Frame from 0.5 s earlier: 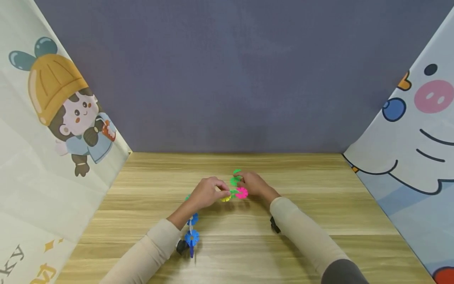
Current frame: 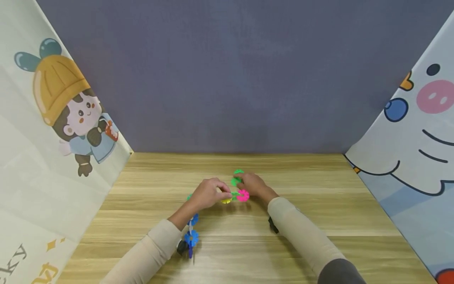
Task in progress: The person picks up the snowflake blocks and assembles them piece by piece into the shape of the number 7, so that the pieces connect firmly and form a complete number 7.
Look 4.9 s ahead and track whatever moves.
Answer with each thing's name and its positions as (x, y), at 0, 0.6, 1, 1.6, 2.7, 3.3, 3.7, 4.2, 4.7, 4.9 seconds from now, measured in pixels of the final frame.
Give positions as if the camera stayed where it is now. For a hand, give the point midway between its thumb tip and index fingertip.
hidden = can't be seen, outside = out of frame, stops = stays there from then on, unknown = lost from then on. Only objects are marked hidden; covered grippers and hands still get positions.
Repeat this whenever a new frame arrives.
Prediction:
multicolored snowflake block chain: (227, 200) (227, 199) (226, 198) (225, 196) (225, 196) (225, 195) (223, 193) (219, 193) stops
green snowflake block: (236, 181) (242, 184) (246, 185) (251, 190) (248, 189) (246, 188) (245, 187) (243, 187) stops
left hand: (234, 198) (235, 198) (233, 196) (232, 194) (232, 194) (232, 193) (230, 192) (226, 192) stops
right hand: (237, 181) (246, 186) (249, 188) (252, 194) (249, 193) (247, 192) (248, 193) (249, 187) (246, 175) (244, 172)

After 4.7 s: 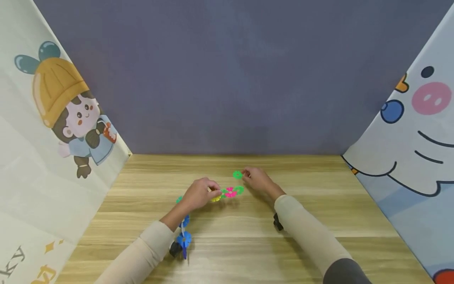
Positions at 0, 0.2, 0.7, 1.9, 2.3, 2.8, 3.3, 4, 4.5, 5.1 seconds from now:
green snowflake block: (238, 175) (238, 175) (237, 175) (243, 178) (244, 180) (248, 186) (251, 186) stops
right hand: (244, 176) (242, 174) (239, 172) (245, 182) (244, 180) (249, 184) (252, 185) (251, 186) (252, 185) (256, 186)

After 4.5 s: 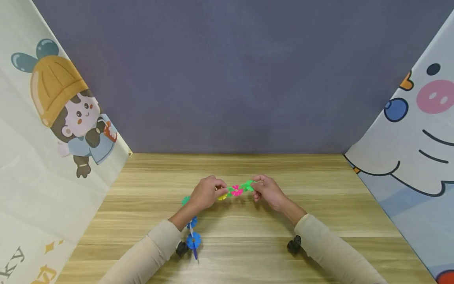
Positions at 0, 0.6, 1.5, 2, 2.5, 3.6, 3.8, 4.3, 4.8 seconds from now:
multicolored snowflake block chain: (223, 196) (225, 195) (240, 180) (243, 174) (243, 175) (251, 192) (251, 195) (252, 203) (252, 202)
green snowflake block: (244, 187) (247, 187) (263, 179) (266, 176) (265, 181) (261, 213) (258, 217) (254, 227) (254, 226)
green snowflake block: (250, 185) (253, 186) (270, 181) (273, 178) (273, 185) (264, 223) (260, 227) (256, 237) (254, 236)
left hand: (230, 192) (232, 193) (216, 185) (212, 189) (208, 180) (222, 173) (226, 174) (233, 176) (234, 174)
right hand: (252, 184) (257, 185) (274, 179) (278, 178) (277, 184) (266, 223) (262, 229) (257, 240) (257, 239)

